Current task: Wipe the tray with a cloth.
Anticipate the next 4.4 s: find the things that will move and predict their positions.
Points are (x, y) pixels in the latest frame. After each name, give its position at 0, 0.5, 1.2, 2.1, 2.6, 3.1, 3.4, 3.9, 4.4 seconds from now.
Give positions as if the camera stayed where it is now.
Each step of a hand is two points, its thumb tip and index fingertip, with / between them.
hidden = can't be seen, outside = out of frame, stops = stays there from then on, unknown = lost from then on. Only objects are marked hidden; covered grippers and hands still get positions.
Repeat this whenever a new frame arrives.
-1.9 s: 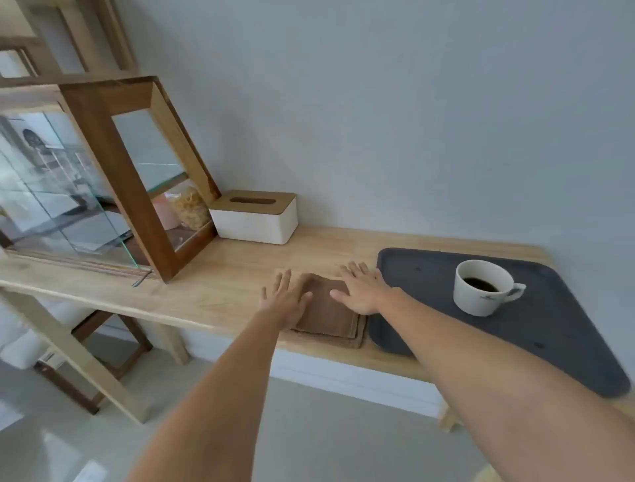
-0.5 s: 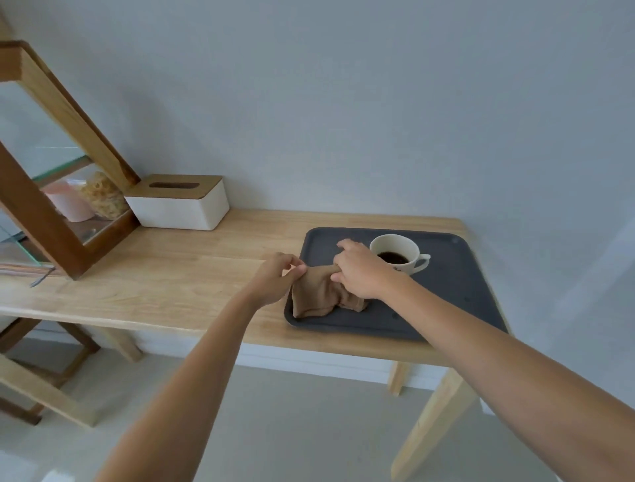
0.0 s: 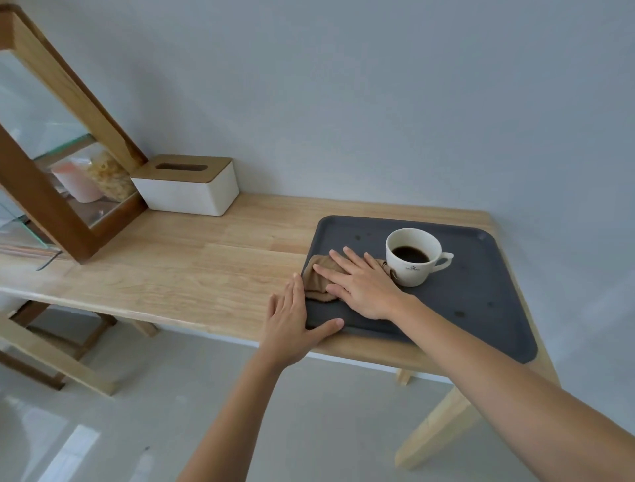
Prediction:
brown cloth: (342, 277) (346, 233) (339, 253) (372, 305) (466, 321) stops
white coffee cup: (413, 257) (413, 257) (413, 257) (413, 257) (413, 257) (413, 257) (415, 258) (375, 239) (343, 225)
left hand: (341, 318)/(296, 272) (339, 318)/(294, 272) (338, 318)/(295, 273) (337, 320)/(295, 275) (338, 319)/(296, 274) (358, 298)/(320, 245) (415, 266)/(400, 240) (370, 243)/(367, 222) (335, 229)/(340, 215)
right hand: (328, 284)/(316, 264) (331, 232)/(331, 215) (324, 252)/(327, 230) (366, 306)/(345, 285) (464, 318)/(432, 306) (472, 269)/(463, 255) (453, 252)/(443, 238) (406, 234)/(394, 223) (372, 219)/(362, 209)

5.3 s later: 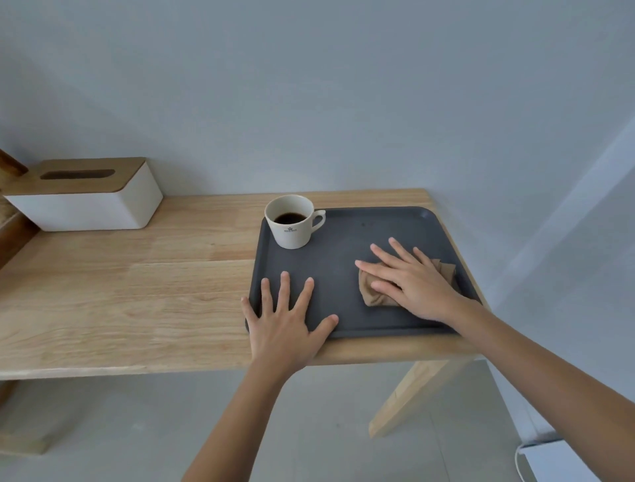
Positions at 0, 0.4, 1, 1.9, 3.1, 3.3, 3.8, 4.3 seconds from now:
brown cloth: (402, 283) (365, 228) (383, 284) (421, 298) (417, 285) (408, 248) (398, 273) (405, 284)
left hand: (334, 313)/(309, 274) (333, 314)/(308, 274) (332, 312)/(309, 274) (337, 315)/(308, 275) (336, 314)/(309, 275) (335, 314)/(309, 274) (337, 309)/(307, 274) (360, 273)/(361, 271)
right hand: (376, 280)/(359, 261) (337, 222)/(334, 208) (362, 283)/(346, 265) (406, 297)/(387, 276) (403, 281)/(385, 263) (394, 243)/(380, 229) (381, 267)/(373, 249) (382, 261)/(376, 257)

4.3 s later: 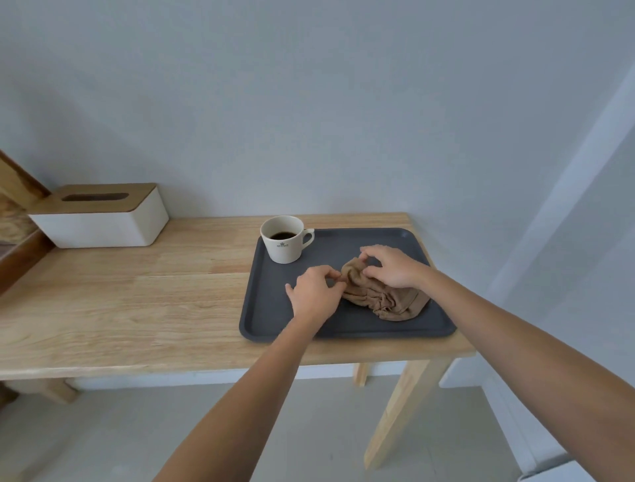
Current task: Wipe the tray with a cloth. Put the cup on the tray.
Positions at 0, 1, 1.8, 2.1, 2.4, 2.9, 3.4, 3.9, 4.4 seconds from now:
brown cloth: (383, 290) (198, 260) (191, 317) stops
white coffee cup: (284, 240) (284, 240) (284, 240) (284, 240) (284, 238) (323, 251) (343, 261) (339, 261) (375, 269)
dark gray tray: (344, 280) (344, 280) (344, 280) (344, 280) (344, 280) (344, 280) (344, 280) (343, 284) (375, 295)
left hand: (344, 282)/(345, 280) (143, 214)/(154, 204) (172, 343)/(190, 294) (238, 246)/(234, 221) (259, 221)/(280, 228) (289, 234)/(313, 238) (313, 245)/(325, 247) (262, 275)/(256, 256) (287, 274)/(294, 253)
right hand: (364, 273)/(359, 269) (236, 227)/(239, 228) (203, 335)/(224, 299) (300, 239)/(305, 227) (312, 232)/(312, 224) (349, 235)/(338, 231) (371, 244)/(359, 239) (428, 279)/(437, 262) (473, 297)/(474, 274)

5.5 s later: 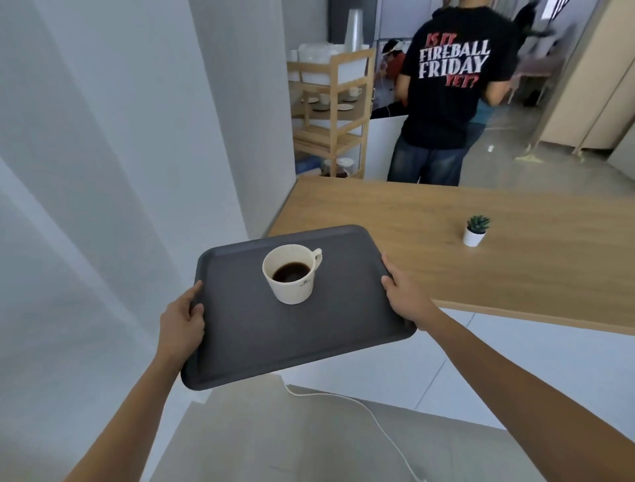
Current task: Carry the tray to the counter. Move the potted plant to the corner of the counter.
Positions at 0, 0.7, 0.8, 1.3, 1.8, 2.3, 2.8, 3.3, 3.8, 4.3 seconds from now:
white coffee cup: (291, 274) (378, 237) (380, 237) (389, 239) (394, 242) (394, 242) (396, 238) (399, 236) stops
dark gray tray: (295, 303) (376, 256) (377, 255) (385, 256) (390, 258) stops
left hand: (195, 309)/(199, 282) (314, 239)/(318, 226) (318, 238)/(322, 225) (328, 240)/(332, 229) (332, 244)/(337, 232) (373, 239)/(368, 229) (389, 235)/(389, 225) (387, 232)/(389, 224) (392, 215)/(388, 209) (460, 216)/(455, 218)
right hand: (386, 275)/(384, 252) (447, 255)/(451, 242) (445, 257)/(450, 244) (451, 257)/(455, 245) (458, 259)/(459, 247) (430, 232)/(428, 229) (422, 235)/(415, 234) (424, 237)/(418, 238) (440, 232)/(437, 233) (498, 235)/(493, 234)

